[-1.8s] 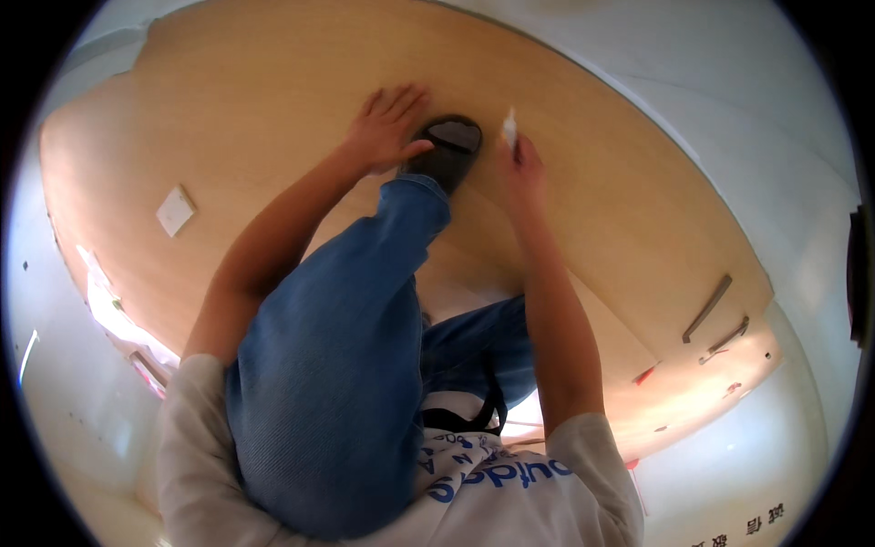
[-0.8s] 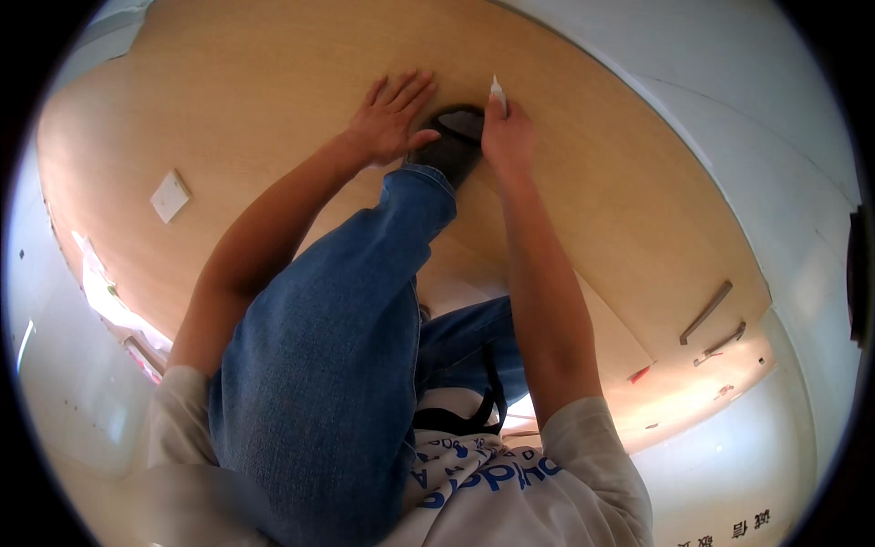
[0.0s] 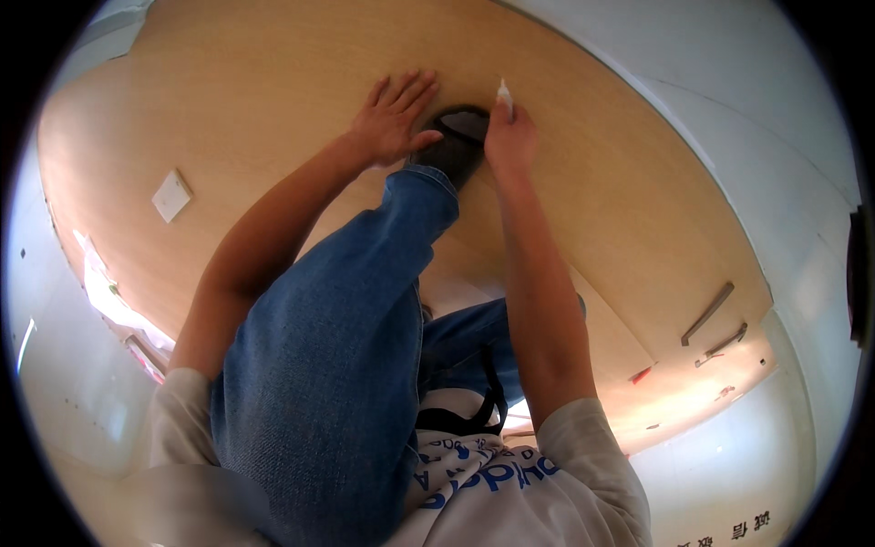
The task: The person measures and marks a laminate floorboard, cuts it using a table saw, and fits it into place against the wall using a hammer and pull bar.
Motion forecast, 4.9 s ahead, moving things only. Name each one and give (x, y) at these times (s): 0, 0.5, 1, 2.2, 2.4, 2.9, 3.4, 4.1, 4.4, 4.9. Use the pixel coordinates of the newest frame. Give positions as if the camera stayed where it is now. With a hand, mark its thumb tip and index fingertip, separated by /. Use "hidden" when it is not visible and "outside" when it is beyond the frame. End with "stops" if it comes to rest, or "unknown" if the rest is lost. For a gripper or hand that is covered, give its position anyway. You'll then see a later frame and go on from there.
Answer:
small white glue bottle: (505, 98) (493, 95) (528, 109) (635, 175) (647, 186) (669, 205) (687, 224) (711, 249) (708, 252) (718, 266)
right hand: (500, 99)/(500, 113) (492, 96)/(494, 110) (525, 109)/(522, 124) (634, 176)/(629, 186) (647, 185)/(642, 196) (669, 207)/(661, 214) (689, 227)/(680, 233) (710, 250)/(702, 254) (709, 257)/(700, 260) (719, 270)/(709, 271)

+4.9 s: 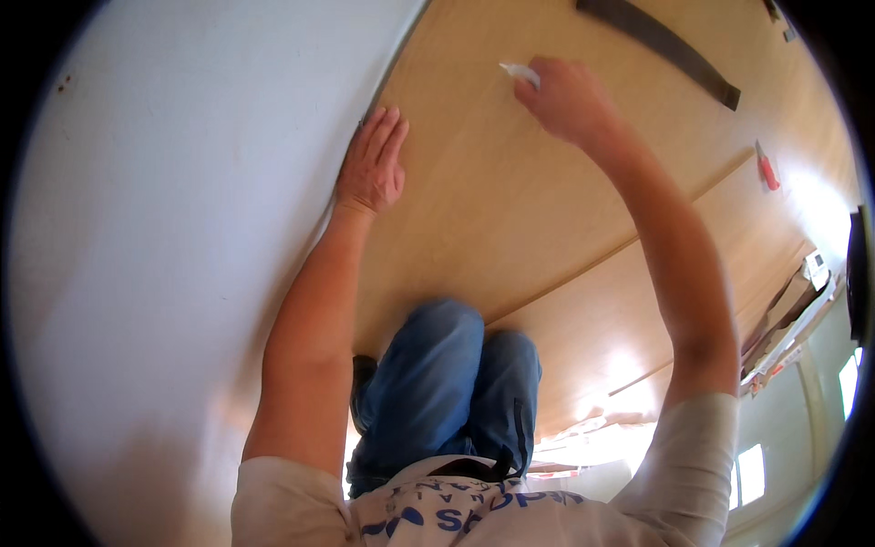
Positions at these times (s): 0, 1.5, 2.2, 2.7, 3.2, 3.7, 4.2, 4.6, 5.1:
small white glue bottle: (522, 74) (532, 65) (563, 21) outside outside outside outside stops
left hand: (391, 155)/(404, 120) (482, 16)/outside (477, 25)/outside (472, 27)/outside (468, 29)/outside (470, 29)/outside (465, 26)/outside stops
right hand: (523, 82)/(540, 89) (526, 71)/(541, 85) (558, 25)/(569, 42) outside/(586, 18) outside outside outside stops

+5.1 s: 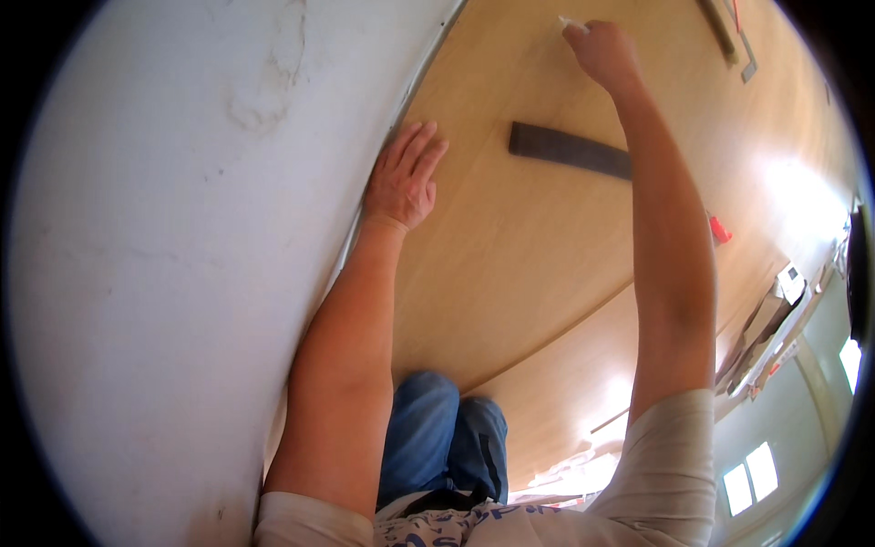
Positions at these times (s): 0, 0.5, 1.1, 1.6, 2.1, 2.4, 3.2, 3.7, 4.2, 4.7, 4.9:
small white glue bottle: (576, 26) (580, 21) (577, 20) (575, 29) (562, 40) (555, 94) (563, 460) (552, 429) (554, 408) (559, 408) (567, 398)
left hand: (420, 175)/(444, 143) (421, 173)/(445, 141) (423, 174)/(443, 141) (421, 174)/(444, 141) (420, 172)/(442, 141) (421, 171)/(443, 140) (371, 279)/(370, 258) (307, 335)/(304, 323) (425, 476)/(428, 464) outside/(476, 530) (489, 519)/(510, 497)
right hand: (571, 28)/(588, 42) (572, 23)/(588, 39) (570, 23)/(589, 34) (568, 34)/(584, 46) (557, 50)/(573, 58) (553, 115)/(564, 125) (558, 452)/(564, 450) (548, 423)/(549, 422) (550, 403)/(552, 400) (561, 401)/(561, 398) (561, 399)/(561, 396)

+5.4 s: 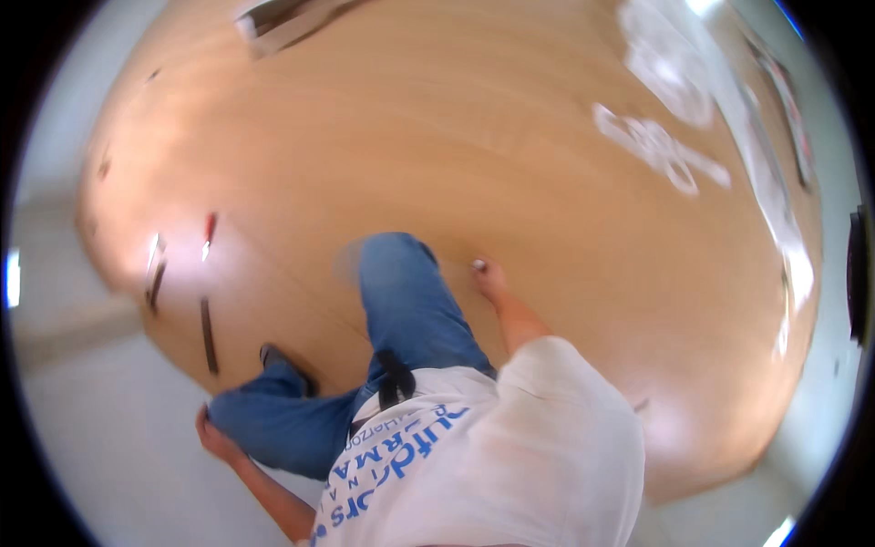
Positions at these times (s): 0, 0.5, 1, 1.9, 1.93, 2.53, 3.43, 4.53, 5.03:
light wood laminate floorboard: (325, 342) (325, 342) (325, 342) (325, 342) (325, 342) (325, 342) (325, 342) (325, 342) (311, 295)
left hand: (204, 419)/(204, 406) (216, 433)/(213, 420) (220, 459)/(216, 444) (236, 372)/(243, 369) (233, 368)/(240, 366) (183, 385)/(191, 384) (138, 333)/(146, 321) (224, 358)/(229, 346) (198, 352)/(202, 347)
right hand: (473, 268)/(475, 263) (477, 270)/(480, 266) (467, 274)/(474, 265) (462, 323)/(445, 306) (466, 331)/(448, 314) (427, 496)/(412, 474) (428, 450)/(440, 427) (380, 310)/(412, 298) (344, 304)/(366, 300)

